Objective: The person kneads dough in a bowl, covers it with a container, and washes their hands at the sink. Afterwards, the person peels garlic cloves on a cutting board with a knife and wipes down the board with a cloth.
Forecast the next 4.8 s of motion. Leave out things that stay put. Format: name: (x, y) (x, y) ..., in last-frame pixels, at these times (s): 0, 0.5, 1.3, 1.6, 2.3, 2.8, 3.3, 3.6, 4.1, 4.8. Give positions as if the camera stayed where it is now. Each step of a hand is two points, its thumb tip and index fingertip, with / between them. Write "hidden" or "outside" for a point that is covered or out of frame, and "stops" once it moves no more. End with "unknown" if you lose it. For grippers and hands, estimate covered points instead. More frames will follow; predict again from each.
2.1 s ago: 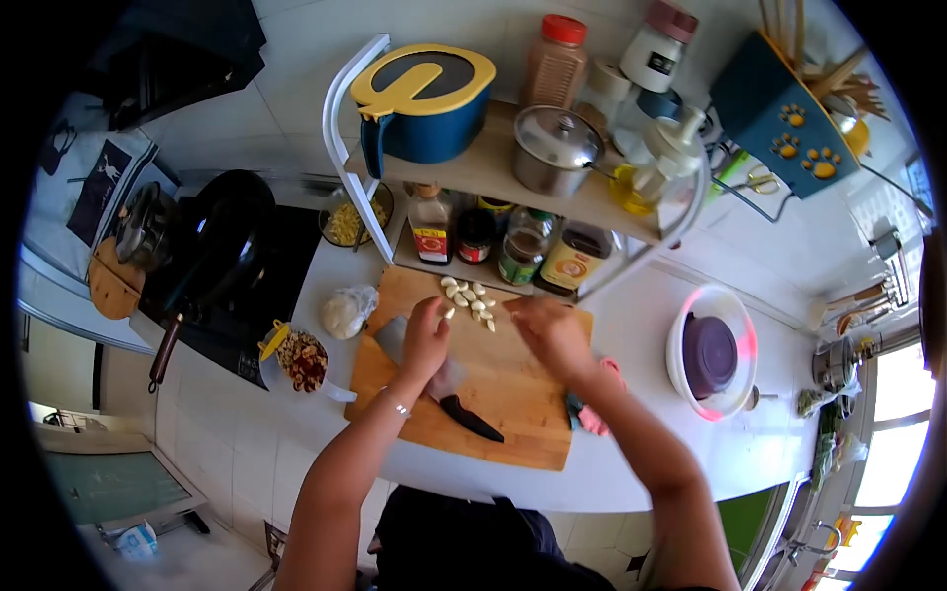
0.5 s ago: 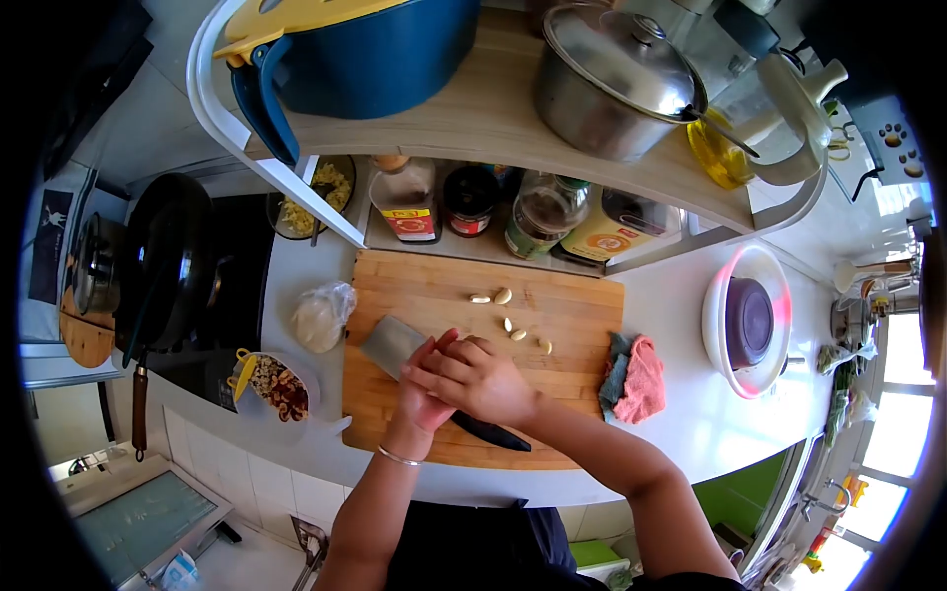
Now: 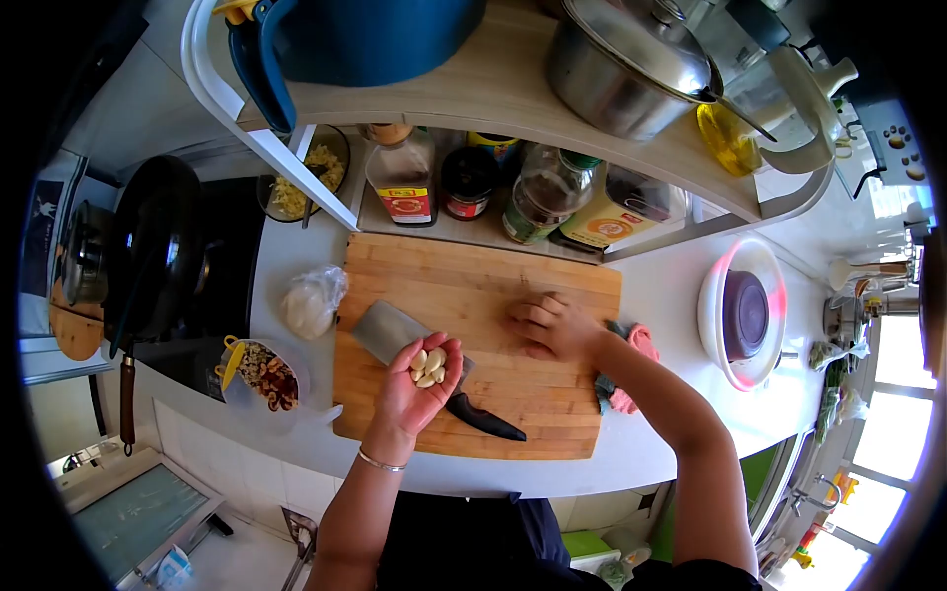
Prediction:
peeled garlic cloves: (428, 366) (468, 362) (444, 367) (452, 372) (540, 421) (686, 567) outside outside outside hidden
left hand: (419, 340)/(437, 337) (461, 335)/(480, 331) (428, 335)/(448, 325) (437, 342)/(461, 338) (525, 400)/(551, 393) outside/(722, 583) outside outside (777, 568)/(778, 568) (782, 563)/(783, 562)
right hand: (525, 349)/(511, 328) (526, 327)/(534, 320) (501, 347)/(497, 326) (484, 362)/(478, 349) (570, 434)/(581, 413) (712, 587)/(722, 574) outside outside outside outside

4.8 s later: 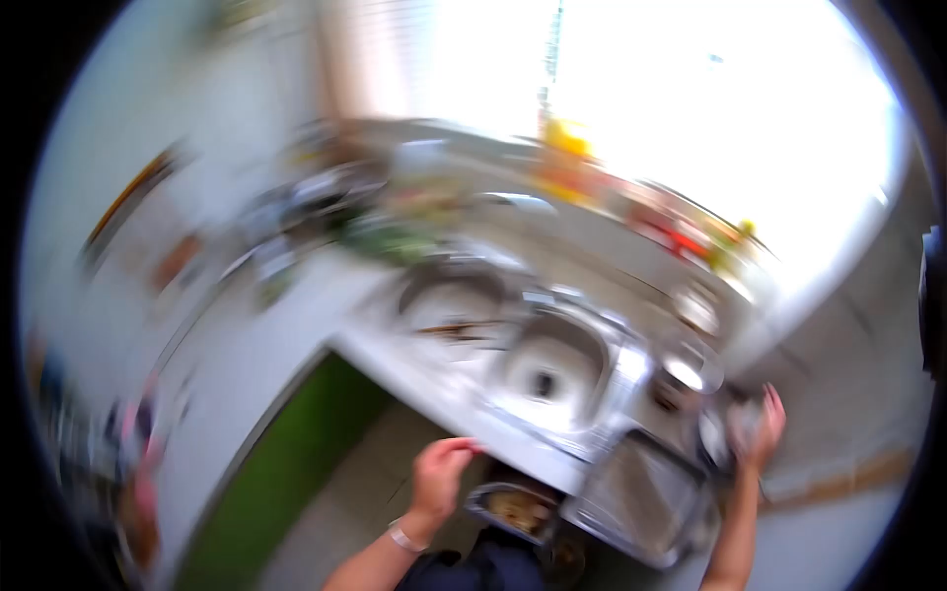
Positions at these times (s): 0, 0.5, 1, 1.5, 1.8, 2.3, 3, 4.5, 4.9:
wooden cutting board: (142, 525) (142, 525) (142, 525) (142, 525) (142, 525) (142, 525) (153, 531) (169, 539) (188, 547)
cleaver with black handle: (137, 537) (137, 537) (137, 537) (137, 537) (137, 537) (137, 537) (155, 544) (166, 559) (180, 569)
pink and gray cloth: (146, 491) (146, 491) (146, 491) (126, 503) (130, 523) (132, 519) (145, 525) (163, 542) (179, 550)
left hand: (464, 454)/(473, 445) outside outside (138, 572)/(136, 568) (129, 550)/(127, 546) (135, 549)/(125, 545) (144, 557)/(137, 554) (158, 578)/(155, 572) (166, 579)/(170, 580)
right hand: (760, 406)/(759, 396) (231, 561)/(227, 554) (140, 519)/(131, 508) (119, 502)/(116, 501) (128, 533)/(124, 530) (132, 512)/(126, 497) (158, 518)/(156, 503) (170, 542)/(180, 542) (191, 541)/(204, 549)

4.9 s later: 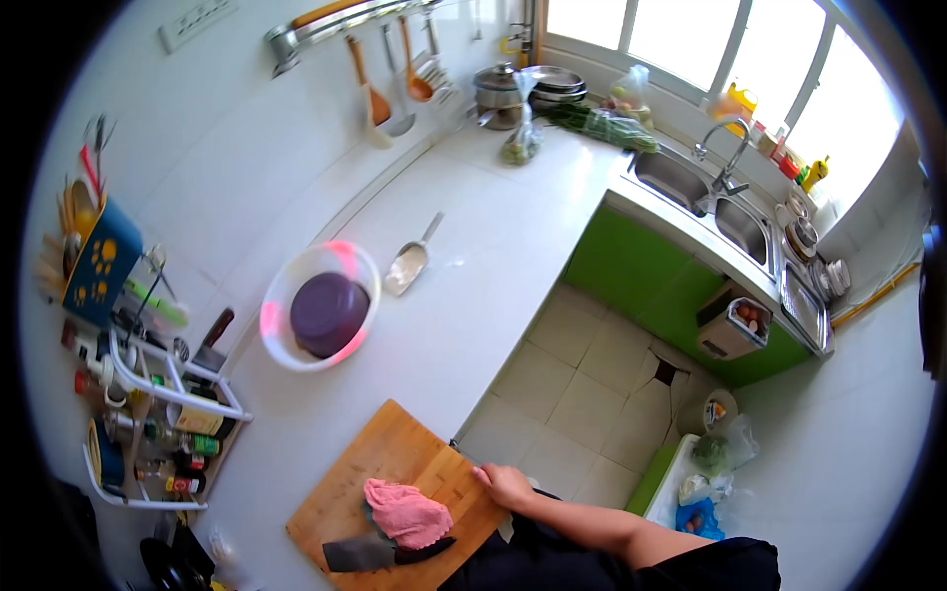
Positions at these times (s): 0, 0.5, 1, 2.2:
wooden cutting board: (397, 505) (527, 354) (545, 341) (554, 323)
cleaver with black handle: (382, 553) (516, 395) (548, 372) (560, 366)
pink and gray cloth: (405, 513) (568, 343) (576, 313) (634, 155)
left hand: (347, 585)/(345, 582) (445, 445)/(452, 443) (514, 425)/(530, 430) (562, 368)/(563, 375)
right hand: (475, 469)/(485, 475) (639, 314)/(640, 329) (624, 271)/(628, 277) (632, 151)/(631, 147)

